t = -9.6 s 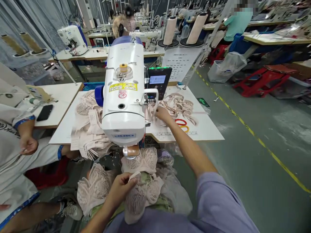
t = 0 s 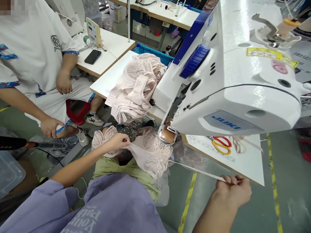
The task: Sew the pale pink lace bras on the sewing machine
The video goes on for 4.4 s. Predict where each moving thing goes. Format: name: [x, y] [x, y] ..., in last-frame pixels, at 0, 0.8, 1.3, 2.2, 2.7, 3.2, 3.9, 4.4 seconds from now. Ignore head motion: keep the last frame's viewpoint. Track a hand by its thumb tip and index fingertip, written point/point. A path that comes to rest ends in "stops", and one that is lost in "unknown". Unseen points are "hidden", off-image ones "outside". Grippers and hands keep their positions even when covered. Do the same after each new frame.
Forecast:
pale pink lace bra: [150, 154] [148, 148] [169, 158] [171, 159] [170, 160] [165, 150] [163, 155] [158, 153]
pale pink bra strap: hidden hidden hidden [206, 108] [200, 122] [160, 141] [159, 162] [155, 167]
left hand: [129, 142]/[129, 143] [134, 134]/[136, 134] [170, 146]/[170, 147] [208, 120]/[208, 119] [200, 129]/[201, 128] [162, 142]/[160, 141] [157, 160]/[157, 162] [156, 167]/[156, 166]

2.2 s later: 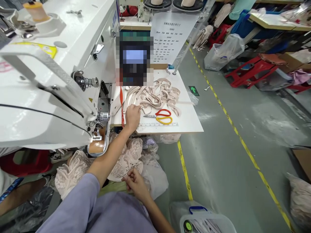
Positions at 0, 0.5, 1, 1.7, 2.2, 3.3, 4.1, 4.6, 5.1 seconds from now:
pale pink lace bra: [125, 163] [125, 164] [114, 159] [107, 169] [103, 170] [102, 169] [105, 184] [128, 189] [92, 177]
pale pink bra strap: [132, 99] [136, 113] [106, 154] [105, 179] [103, 187] [101, 175] [112, 199] [126, 185] [137, 173]
left hand: [139, 109]/[141, 107] [139, 119]/[141, 117] [107, 153]/[107, 152] [100, 180]/[102, 182] [100, 190]/[104, 186] [94, 177]/[98, 180] [118, 198]/[120, 171] [114, 198]/[112, 197] [77, 172]/[81, 162]
right hand: [124, 176]/[128, 176] [119, 179]/[124, 178] [109, 171]/[114, 167] [108, 179]/[109, 178] [106, 183]/[108, 182] [102, 177]/[104, 176] [112, 207]/[125, 210] unknown

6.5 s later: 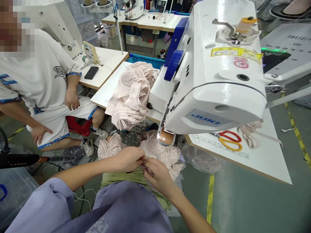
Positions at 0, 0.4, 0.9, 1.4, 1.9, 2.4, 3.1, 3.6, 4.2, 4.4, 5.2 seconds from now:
pale pink lace bra: [163, 159] [161, 165] [160, 166] [160, 165] [159, 165] [158, 165] [169, 156] [166, 156] [170, 155] [173, 151] [177, 148]
pale pink bra strap: [144, 161] [150, 156] [153, 155] [160, 154] [159, 155] [159, 157] [166, 137] hidden hidden hidden hidden
left hand: [141, 161]/[142, 162] [151, 151]/[153, 152] [152, 152]/[153, 154] [157, 156]/[158, 158] [156, 156]/[157, 157] [158, 158]/[154, 159] [157, 141]/[164, 140] [157, 140]/[163, 137] [160, 141]/[167, 138] [160, 141]/[166, 138] [160, 140]/[162, 141]
right hand: [146, 168]/[143, 171] [150, 158]/[147, 159] [154, 158]/[151, 157] [162, 155]/[159, 157] [161, 156]/[159, 161] [159, 161]/[159, 164] [173, 138]/[177, 145] [170, 142]/[169, 134] [175, 143]/[174, 137] [178, 138]/[177, 143] [178, 135]/[173, 133]

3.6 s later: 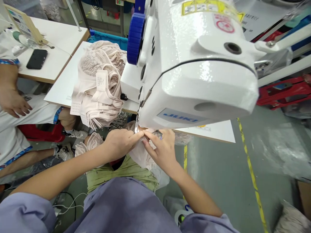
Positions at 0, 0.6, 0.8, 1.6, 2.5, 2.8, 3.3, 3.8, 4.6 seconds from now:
pale pink lace bra: [145, 154] [149, 151] [151, 147] [154, 143] [150, 142] [147, 143] [119, 163] [135, 154] [136, 149]
left hand: [134, 138]/[139, 133] [137, 140]/[144, 134] [137, 139]/[143, 133] [137, 138]/[140, 139] [139, 138]/[138, 130] [133, 132]/[132, 131] [106, 150]/[103, 156] [119, 147]/[119, 149] [124, 149]/[125, 156]
right hand: [147, 138]/[144, 130] [152, 137]/[150, 130] [154, 131]/[154, 136] [154, 128]/[149, 127] [152, 130]/[152, 123] [154, 134]/[153, 131] [107, 163]/[106, 147] [118, 154]/[118, 152] [128, 151]/[127, 148]

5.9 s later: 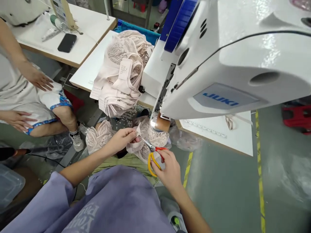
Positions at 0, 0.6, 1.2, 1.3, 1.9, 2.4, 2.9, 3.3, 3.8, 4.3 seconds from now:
pale pink lace bra: [147, 142] [144, 140] [146, 138] [146, 138] [148, 141] [154, 149] [167, 136] [166, 132] stops
red and yellow scissors: [153, 155] [151, 155] [148, 150] [150, 150] [210, 124] [218, 121] [218, 121] [218, 121] hidden hidden
left hand: [138, 132]/[139, 140] [137, 131]/[134, 140] [138, 132]/[135, 140] [138, 132]/[135, 139] [133, 129]/[136, 128] [161, 145]/[152, 151] [158, 129]/[161, 125] [159, 124]/[160, 120] [159, 124]/[160, 121] [156, 124]/[156, 121]
right hand: [152, 159]/[155, 150] [152, 161]/[154, 150] [148, 154]/[149, 146] [151, 154]/[151, 146] [189, 131]/[190, 125] [165, 141]/[156, 140] unknown

